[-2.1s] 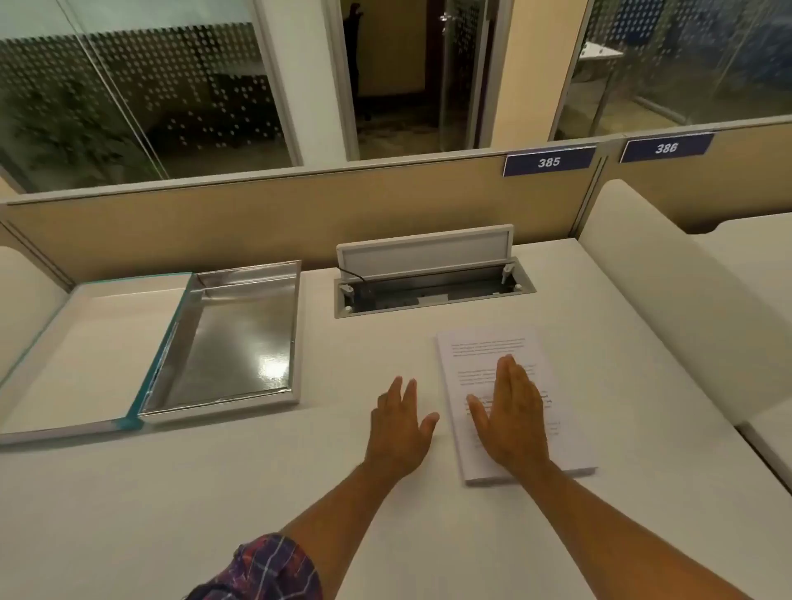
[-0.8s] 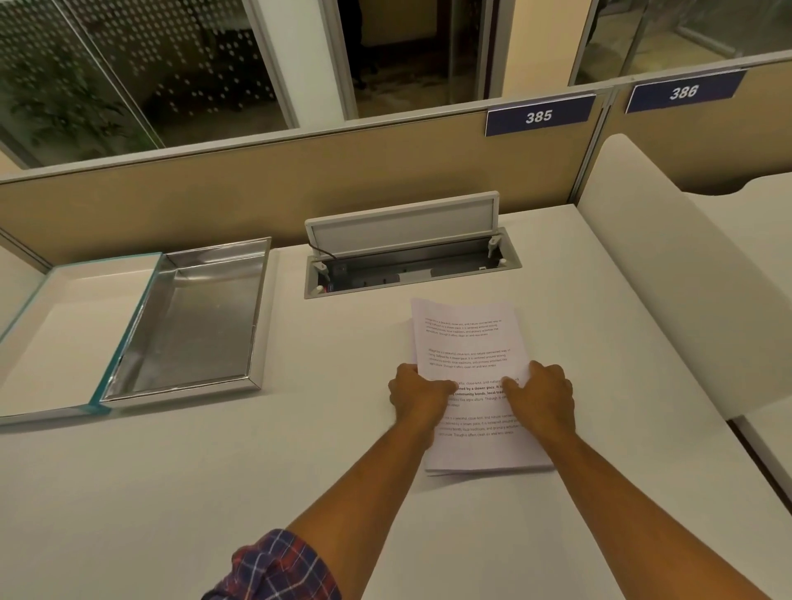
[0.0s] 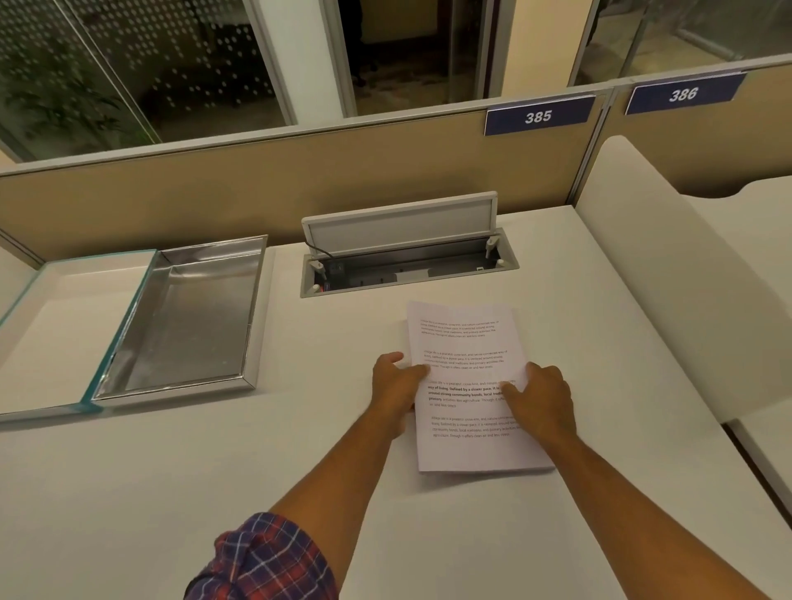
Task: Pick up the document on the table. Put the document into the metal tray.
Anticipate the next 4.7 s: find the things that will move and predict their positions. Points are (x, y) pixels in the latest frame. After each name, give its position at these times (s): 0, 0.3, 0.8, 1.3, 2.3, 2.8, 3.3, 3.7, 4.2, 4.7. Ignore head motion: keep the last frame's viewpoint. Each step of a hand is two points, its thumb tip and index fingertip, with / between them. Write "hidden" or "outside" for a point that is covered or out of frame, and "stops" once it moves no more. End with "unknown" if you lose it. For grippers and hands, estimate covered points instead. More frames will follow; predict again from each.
stack of printed paper: (474, 384) (476, 383) (412, 389) (300, 390) (275, 413) (290, 404) (303, 393) (226, 377) (172, 314) (191, 319)
left hand: (427, 371)/(414, 364) (430, 366)/(429, 353) (358, 368)/(358, 343) (245, 399)/(243, 371) (229, 412)/(208, 385) (232, 418)/(233, 390) (232, 429)/(249, 406) (167, 393)/(183, 384) (117, 327)/(130, 329) (152, 326)/(160, 327)
right hand: (506, 383)/(526, 387) (508, 378)/(527, 378) (475, 367)/(466, 366) (371, 387)/(359, 376) (350, 406)/(350, 380) (356, 410)/(358, 387) (367, 413)/(359, 406) (289, 378)/(292, 375) (219, 306)/(229, 312) (235, 313)/(243, 317)

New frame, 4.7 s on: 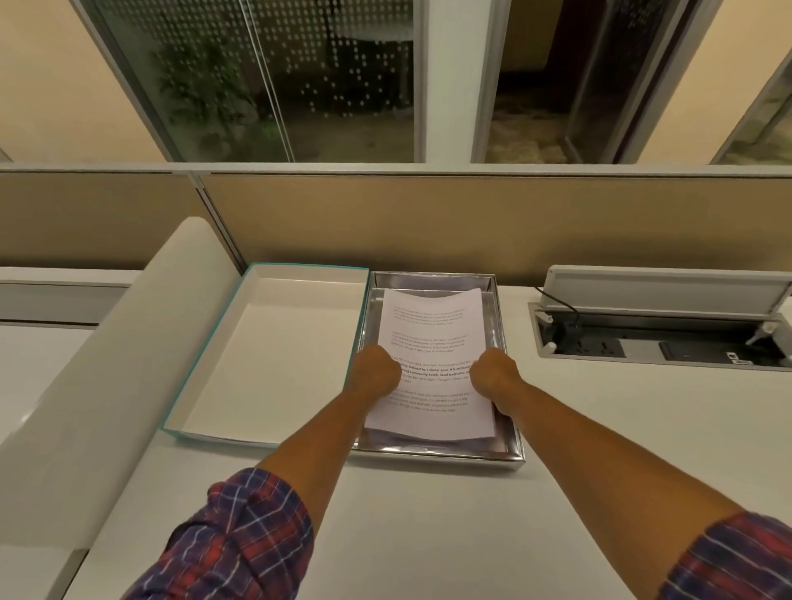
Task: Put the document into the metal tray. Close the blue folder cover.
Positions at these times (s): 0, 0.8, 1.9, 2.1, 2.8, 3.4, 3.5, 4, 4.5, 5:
blue and white folder cover: (277, 353) (277, 353) (273, 351) (269, 343) (326, 299) (404, 315) (408, 319) (424, 331) (433, 334) (432, 345)
left hand: (390, 364)/(389, 364) (408, 399)/(398, 371) (276, 427)/(243, 428) (293, 416)/(258, 412) (348, 400)/(300, 363) (403, 432)/(384, 381) (406, 434)/(389, 386) (421, 451)/(400, 393) (350, 393)/(361, 397) (348, 416)/(358, 416)
right hand: (482, 366)/(480, 370) (440, 418)/(459, 398) (432, 475)/(457, 415) (434, 473)/(458, 414) (434, 469)/(458, 414) (468, 422)/(473, 389) (505, 390)/(493, 375) (506, 380)/(529, 373) (524, 386)/(535, 380) (515, 410)/(517, 428)

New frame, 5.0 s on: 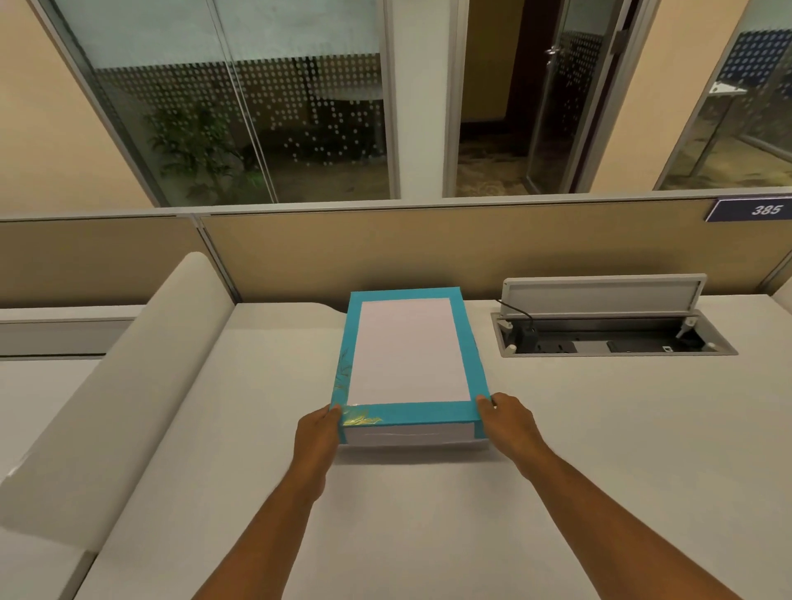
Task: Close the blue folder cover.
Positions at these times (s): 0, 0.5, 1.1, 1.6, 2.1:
left hand: (336, 410)/(345, 411) (338, 425)/(344, 425) (400, 389)/(373, 357) (418, 341)/(394, 308) (435, 340)/(413, 306)
right hand: (477, 395)/(481, 412) (472, 407)/(482, 417) (428, 408)/(454, 374) stops

